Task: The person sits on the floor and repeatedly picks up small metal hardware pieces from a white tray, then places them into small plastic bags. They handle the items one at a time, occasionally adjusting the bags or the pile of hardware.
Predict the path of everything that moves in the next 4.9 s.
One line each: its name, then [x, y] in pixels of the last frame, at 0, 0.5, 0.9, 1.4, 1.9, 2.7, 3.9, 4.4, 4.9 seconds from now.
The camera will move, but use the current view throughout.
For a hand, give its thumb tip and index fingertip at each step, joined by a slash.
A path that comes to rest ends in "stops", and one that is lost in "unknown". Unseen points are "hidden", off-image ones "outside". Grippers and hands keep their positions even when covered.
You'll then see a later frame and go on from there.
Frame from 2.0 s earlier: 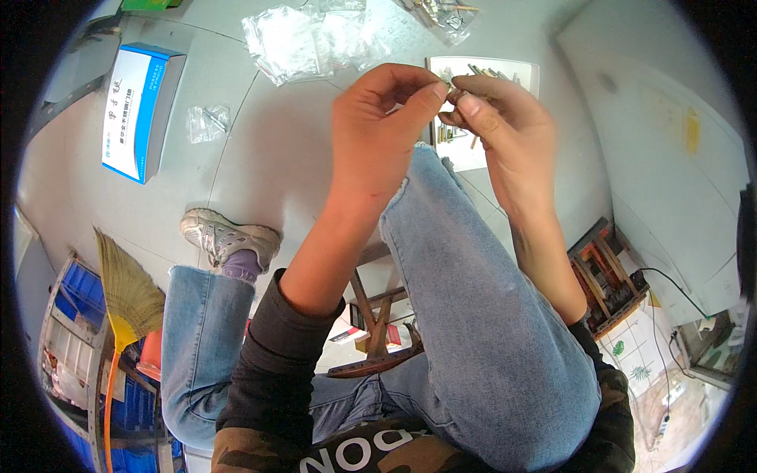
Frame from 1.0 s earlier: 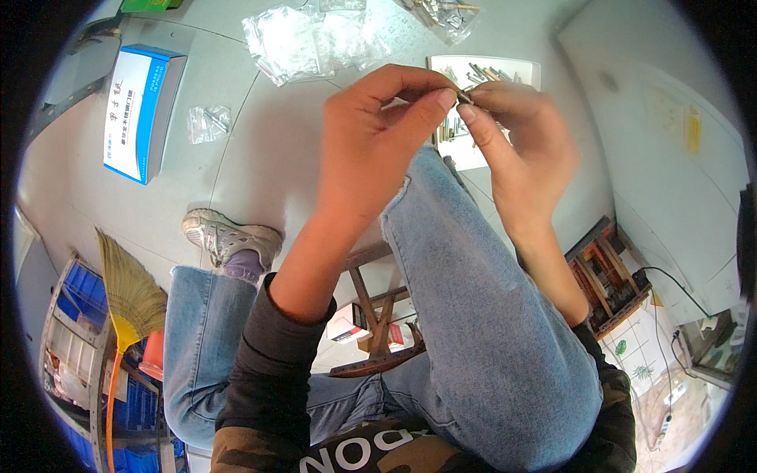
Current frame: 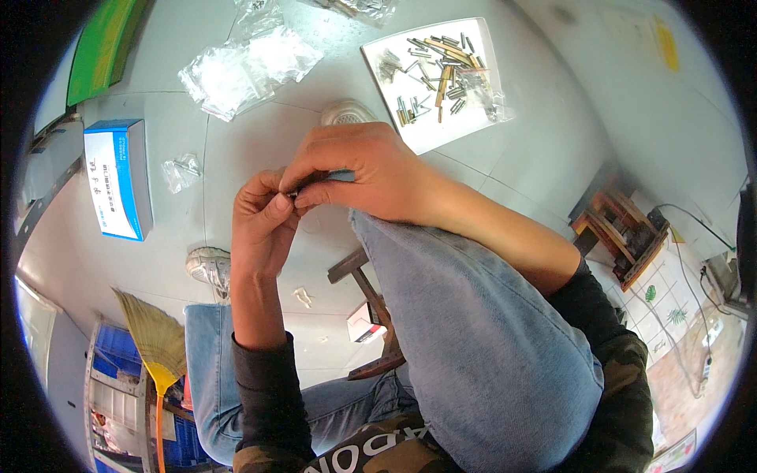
short silver metal sleeve: [292, 195] [305, 146] [306, 168] [314, 145] hidden hidden hidden hidden hidden
short silver metal sleeve: hidden hidden hidden hidden [466, 40] [413, 67] [385, 110] hidden hidden
left hand: [280, 196]/[290, 179] [291, 150]/[301, 139] [296, 161]/[307, 151] [297, 148]/[315, 139] [299, 153]/[309, 145] [396, 95]/[398, 45] [389, 122]/[385, 104] [371, 123]/[361, 98] [356, 141]/[351, 116]
right hand: [305, 200]/[292, 187] [319, 151]/[310, 139] [321, 170]/[310, 157] [341, 140]/[333, 127] [464, 42]/[471, 42] [416, 77]/[425, 60] [420, 104]/[412, 104] [485, 58]/[489, 60] [484, 77]/[489, 75]

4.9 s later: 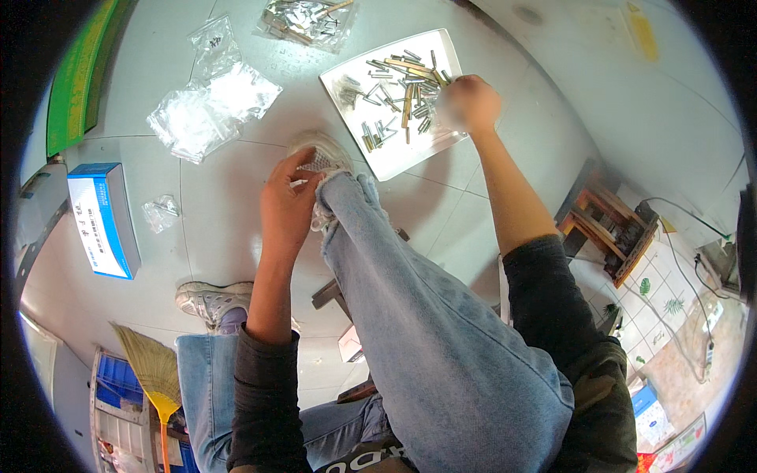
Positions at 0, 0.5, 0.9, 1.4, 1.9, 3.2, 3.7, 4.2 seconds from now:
silver metal sleeve with screw: hidden [439, 74] [383, 101] [324, 101] [324, 105] [318, 121] hidden hidden
left hand: [319, 176]/[313, 151] [316, 180]/[312, 156] [352, 150]/[349, 113] [326, 117]/[334, 98] [302, 108]/[325, 108] [324, 136]/[316, 118] [369, 175]/[365, 147] [346, 206]/[338, 176]
right hand: [452, 90]/[458, 87] [449, 77]/[451, 80] [390, 113]/[390, 99] [377, 106]/[365, 94] [364, 119]/[363, 94] [433, 96]/[429, 90] [374, 168]/[369, 165] [383, 149]/[385, 145]

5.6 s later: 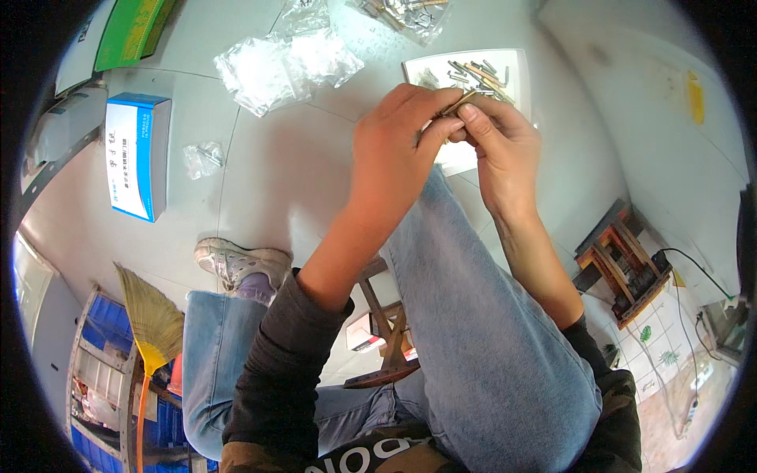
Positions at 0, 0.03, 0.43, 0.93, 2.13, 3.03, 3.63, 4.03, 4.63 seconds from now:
brass threaded tube: [459, 103] [459, 103] [470, 115] [474, 126] [470, 126] [461, 132] [447, 153] [423, 164] [402, 167]
left hand: [448, 120]/[452, 97] [445, 118]/[449, 95] [451, 127]/[454, 104] [445, 129]/[454, 109] [435, 132]/[449, 114] [432, 136]/[439, 123] [420, 161]/[432, 145] [400, 172]/[407, 156] [391, 172]/[395, 159]
right hand: [465, 111]/[461, 101] [465, 113]/[461, 103] [494, 118]/[497, 96] [481, 146]/[493, 123] [490, 127]/[481, 133] [474, 139]/[474, 138] [457, 150]/[453, 166] [432, 161]/[433, 172] [414, 168]/[416, 165]

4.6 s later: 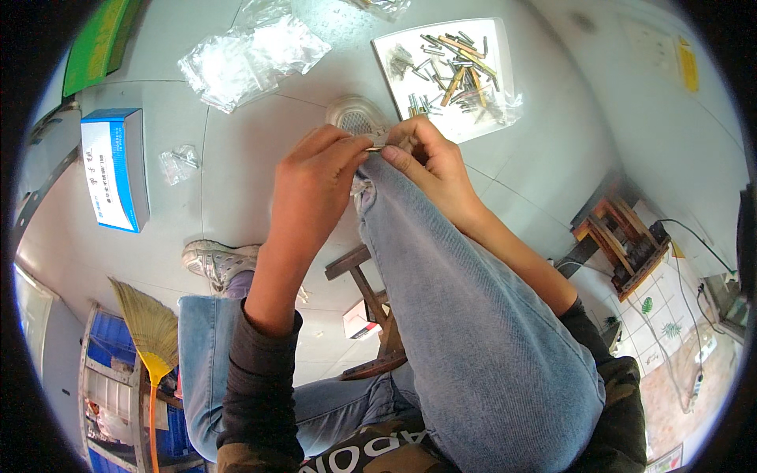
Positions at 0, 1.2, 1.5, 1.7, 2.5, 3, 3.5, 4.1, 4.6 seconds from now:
brass threaded tube: [374, 149] [334, 138] [289, 132] [290, 132] [285, 131] [293, 130] [298, 130] [383, 86] [391, 101]
left hand: [362, 155]/[364, 141] [322, 128]/[330, 126] [294, 128]/[300, 127] [296, 131]/[303, 127] [292, 129]/[298, 125] [299, 128]/[305, 123] [304, 128]/[310, 123] [378, 100]/[389, 82] [380, 113]/[386, 99]
right hand: [387, 148]/[389, 145] [382, 128]/[379, 130] [445, 106]/[441, 97] [440, 95]/[439, 85] [451, 106]/[448, 106] [436, 102]/[440, 101] [429, 80]/[437, 73] [443, 72]/[424, 64] [430, 90]/[427, 80]

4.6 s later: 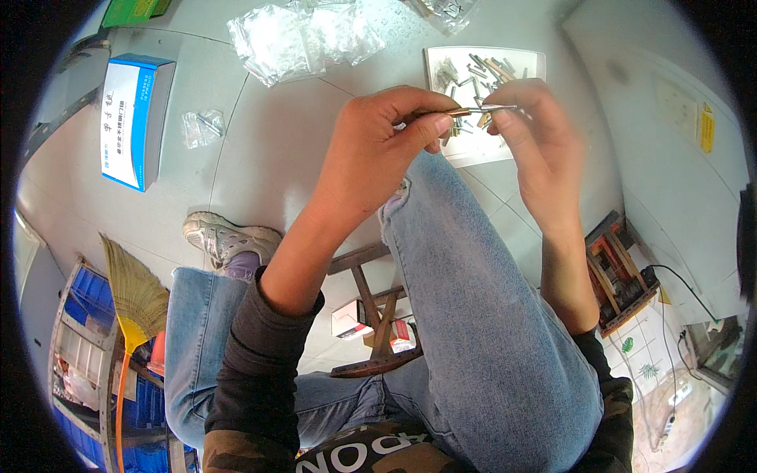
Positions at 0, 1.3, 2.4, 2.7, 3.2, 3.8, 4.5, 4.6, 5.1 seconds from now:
brass threaded tube: [457, 112] [436, 98] [406, 138] [410, 141] [415, 135] [408, 129] [367, 97] [360, 92] hidden
long silver screw: [494, 108] [471, 97] [427, 139] [427, 140] [430, 134] [429, 131] hidden hidden hidden
left hand: [444, 121]/[449, 110] [425, 109]/[433, 93] [410, 135]/[403, 125] [417, 149]/[405, 111] [410, 147]/[409, 92] [406, 132]/[408, 125] [357, 85]/[359, 94] [355, 84]/[358, 94] [342, 84]/[352, 100]
right hand: [497, 112]/[494, 102] [651, 158]/[631, 131] [446, 143]/[438, 143] [446, 139]/[440, 138] [446, 134]/[442, 133] [456, 123]/[449, 117] [500, 66]/[507, 62] [500, 65]/[507, 61] [521, 93]/[514, 98]

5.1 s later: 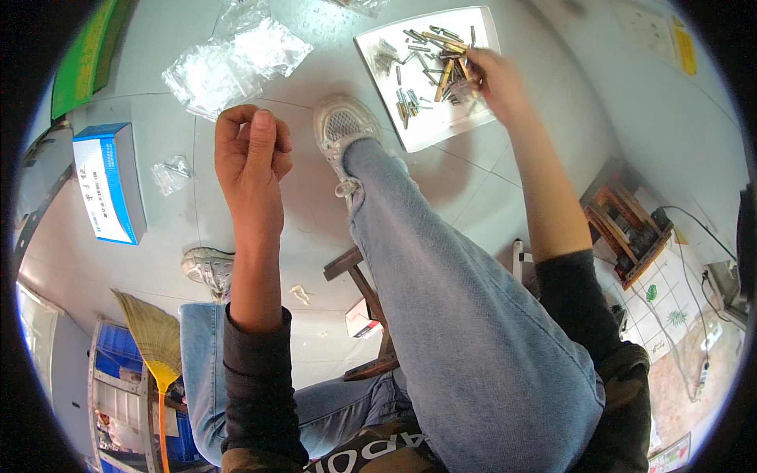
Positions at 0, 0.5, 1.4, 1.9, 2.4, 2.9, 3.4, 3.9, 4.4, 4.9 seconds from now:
small clear plastic bag: [495, 97] [495, 97] [506, 87] [504, 89] [507, 87] [514, 91] [507, 85] stops
long flat brass bar: [465, 69] [465, 69] [465, 69] [465, 69] [465, 69] [465, 69] [465, 69] [460, 98] [453, 107] [449, 109]
left hand: [252, 111]/[271, 121] [243, 111]/[278, 127] [247, 119]/[277, 126] [247, 121]/[278, 126] [248, 123]/[277, 131] [253, 120]/[280, 128] [256, 124]/[283, 132] [263, 125]/[287, 131] [264, 126]/[287, 136] [267, 123]/[289, 129]
right hand: [471, 54]/[465, 61] [450, 101]/[446, 92] [498, 113]/[488, 107] [502, 74]/[514, 75] [499, 91]/[515, 88] [516, 107]/[516, 103] [485, 96]/[486, 87] [462, 131]/[459, 119] [460, 99]/[465, 94] [451, 95]/[459, 92]

